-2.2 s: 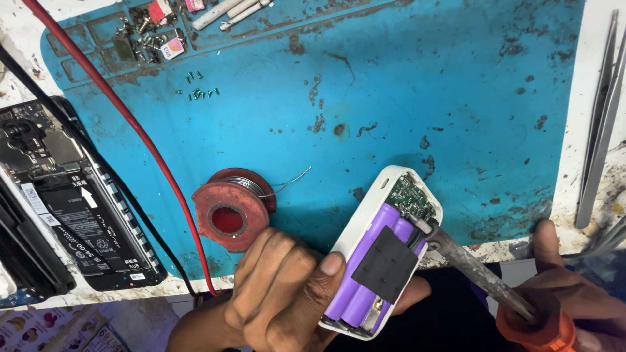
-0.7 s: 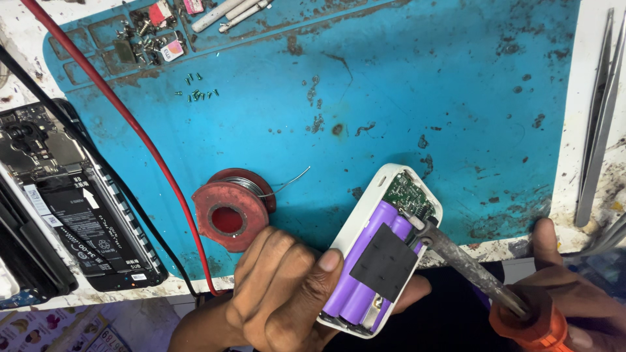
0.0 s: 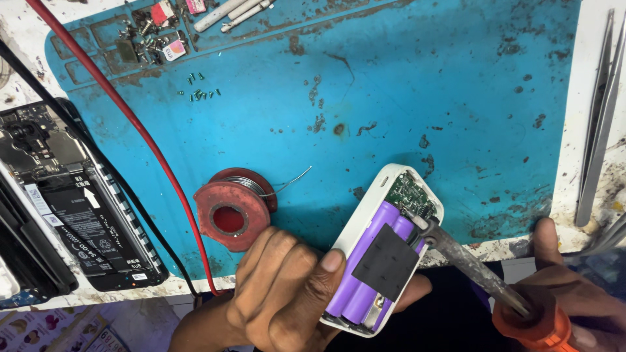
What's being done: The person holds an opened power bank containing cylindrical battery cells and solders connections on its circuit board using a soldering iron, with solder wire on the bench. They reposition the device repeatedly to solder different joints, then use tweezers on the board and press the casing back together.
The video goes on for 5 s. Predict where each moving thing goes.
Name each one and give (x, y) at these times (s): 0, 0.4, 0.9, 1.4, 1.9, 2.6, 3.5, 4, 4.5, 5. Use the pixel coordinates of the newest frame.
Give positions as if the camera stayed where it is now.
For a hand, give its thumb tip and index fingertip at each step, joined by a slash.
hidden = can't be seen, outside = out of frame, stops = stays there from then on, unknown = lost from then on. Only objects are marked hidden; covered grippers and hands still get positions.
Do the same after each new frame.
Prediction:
white open power bank with purple cells: (382, 251) (383, 251) (384, 252) (385, 252) (385, 253) (385, 252) (385, 252) (385, 251) (382, 249) (373, 190)
orange-handled soldering iron: (526, 313) (522, 310) (532, 314) (524, 312) (537, 314) (526, 313) (527, 313) (526, 313) (569, 316) (587, 309)
left hand: (380, 269)/(328, 250) (389, 266)/(328, 246) (397, 265)/(331, 244) (404, 268)/(335, 245) (414, 275)/(343, 240) (419, 271)/(329, 251) (419, 272)/(327, 256) (419, 272)/(329, 256) (459, 258)/(339, 208) (360, 259)/(369, 100)
right hand: (568, 316)/(531, 301) (570, 318)/(533, 303) (570, 317)/(533, 301) (569, 314)/(528, 301) (569, 307)/(530, 294) (569, 310)/(527, 294) (567, 310)/(525, 292) (569, 311)/(525, 292) (571, 310)/(525, 290) (580, 302)/(533, 284)

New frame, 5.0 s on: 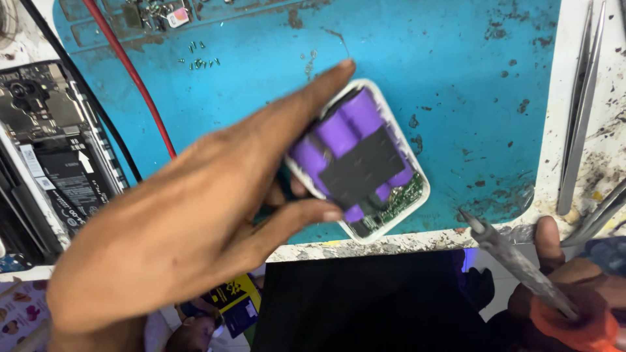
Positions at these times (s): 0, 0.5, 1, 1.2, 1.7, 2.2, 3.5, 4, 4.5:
white open power bank with purple cells: (358, 162) (372, 144) (373, 141) (373, 140) (374, 139) (373, 139) (372, 139) (380, 139) (385, 139)
orange-handled soldering iron: (570, 313) (524, 312) (522, 310) (517, 309) (516, 307) (514, 307) (519, 308) (527, 314) (521, 312)
left hand: (343, 233)/(357, 72) (365, 243)/(377, 46) (362, 245)/(377, 50) (359, 244)/(376, 53) (364, 241)/(374, 51) (362, 241)/(376, 51) (361, 243)/(374, 53) (327, 223)/(395, 59) (325, 229)/(402, 59)
right hand: (563, 305)/(519, 288) (563, 316)/(527, 297) (553, 318)/(534, 305) (544, 313)/(529, 297) (548, 312)/(530, 294) (534, 322)/(504, 305) (557, 309)/(516, 294) (554, 300)/(526, 287) (547, 290)/(525, 279)

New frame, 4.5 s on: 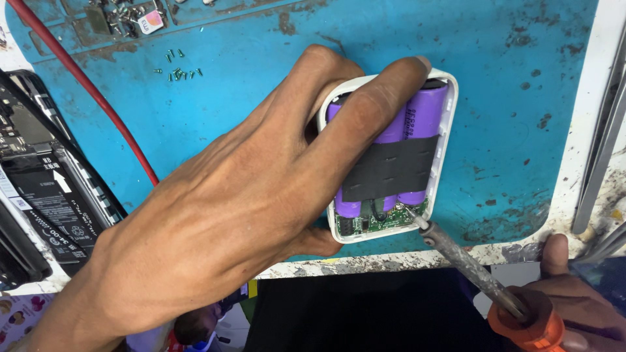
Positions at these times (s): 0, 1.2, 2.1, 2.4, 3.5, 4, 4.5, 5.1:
white open power bank with purple cells: (387, 158) (380, 157) (378, 156) (374, 165) (351, 166) (361, 195) (353, 200) (358, 207)
orange-handled soldering iron: (522, 315) (519, 313) (531, 314) (575, 296) hidden hidden hidden hidden
left hand: (322, 249)/(408, 72) (321, 247)/(400, 65) (331, 248)/(399, 62) (347, 267)/(378, 72) (332, 234)/(343, 73) (333, 245)/(390, 117) (359, 242)/(317, 156) (359, 251)/(337, 168)
right hand: (551, 295)/(528, 281) (541, 281)/(532, 269) (539, 271)/(540, 261) (544, 268)/(550, 259) unknown

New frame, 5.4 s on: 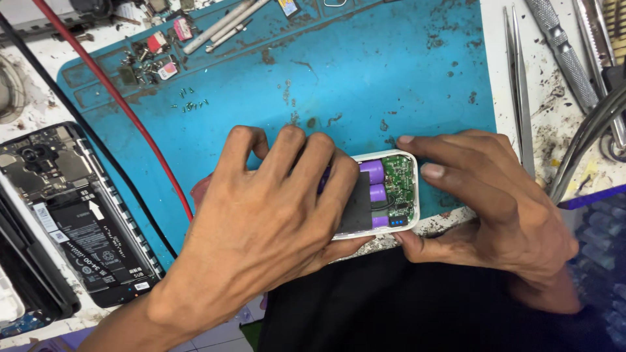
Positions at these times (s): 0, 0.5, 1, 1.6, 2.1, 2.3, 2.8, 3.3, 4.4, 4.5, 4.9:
white open power bank with purple cells: (354, 198) (354, 197) (355, 198) (370, 209) (385, 236) (387, 237) (397, 228) (402, 220) (414, 276) (414, 277) (417, 285)
left hand: (367, 232)/(329, 161) (370, 233)/(336, 163) (367, 235)/(336, 166) (362, 246)/(350, 173) (379, 271)/(384, 168) (382, 267)/(387, 165) (393, 266)/(391, 156) (407, 267)/(394, 160) (361, 251)/(384, 206) (360, 246)/(383, 209) (370, 236)/(386, 221)
right hand: (392, 238)/(433, 166) (393, 240)/(432, 177) (390, 237)/(430, 163) (404, 256)/(449, 197) (416, 300)/(491, 226) (419, 301)/(496, 215) (431, 301)/(516, 192) (452, 293)/(527, 177) (502, 314)/(514, 203) (499, 301)/(509, 205) (511, 316)/(510, 219)

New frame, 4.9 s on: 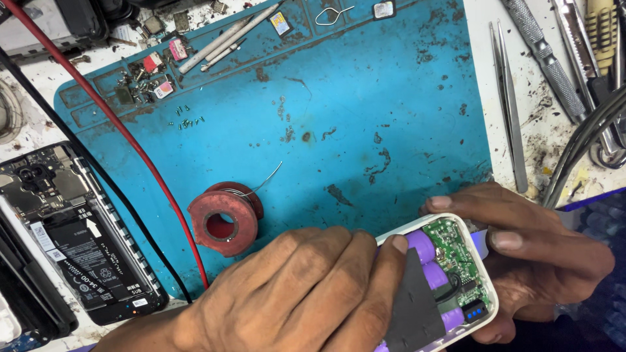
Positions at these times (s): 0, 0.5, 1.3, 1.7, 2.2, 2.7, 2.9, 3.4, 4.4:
white open power bank with purple cells: (415, 298) (415, 301) (408, 273) (407, 269) (416, 267) (418, 278) (411, 283) (363, 219) (352, 179)
left hand: (367, 250)/(382, 236) (362, 258)/(380, 232) (402, 276)/(452, 259) (396, 273)/(436, 258) (398, 278)/(425, 244) (408, 304)/(413, 254) (409, 319)/(408, 257) (373, 270)/(358, 192) (354, 219)/(359, 143)
right hand: (509, 327)/(505, 229) (519, 318)/(498, 231) (447, 323)/(528, 259) (451, 338)/(525, 260) (436, 334)/(528, 279) (448, 341)/(545, 264) (477, 346)/(542, 243) (478, 302)/(509, 254) unknown

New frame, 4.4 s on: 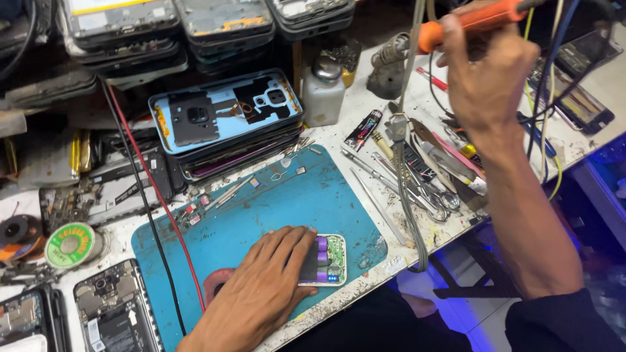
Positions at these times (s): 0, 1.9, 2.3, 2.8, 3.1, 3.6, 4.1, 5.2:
white open power bank with purple cells: (309, 260) (315, 259) (310, 257) (304, 254) (308, 252) (306, 246) stops
orange-handled soldering iron: (450, 27) hidden (507, 288) (515, 296) (541, 313) (557, 310) (553, 328) (549, 334)
left hand: (317, 291)/(308, 236) (311, 289)/(306, 223) (283, 287)/(299, 226) (307, 287)/(293, 211) (307, 292)/(292, 211) (312, 283)/(294, 210) stops
right hand: (453, 28)/(455, 32) (563, 294)/(552, 277) (527, 311)/(511, 285) (531, 299)/(510, 287) (564, 297)/(534, 295) (570, 300)/(542, 307) (574, 310)/(545, 322) (576, 318)/(549, 338)

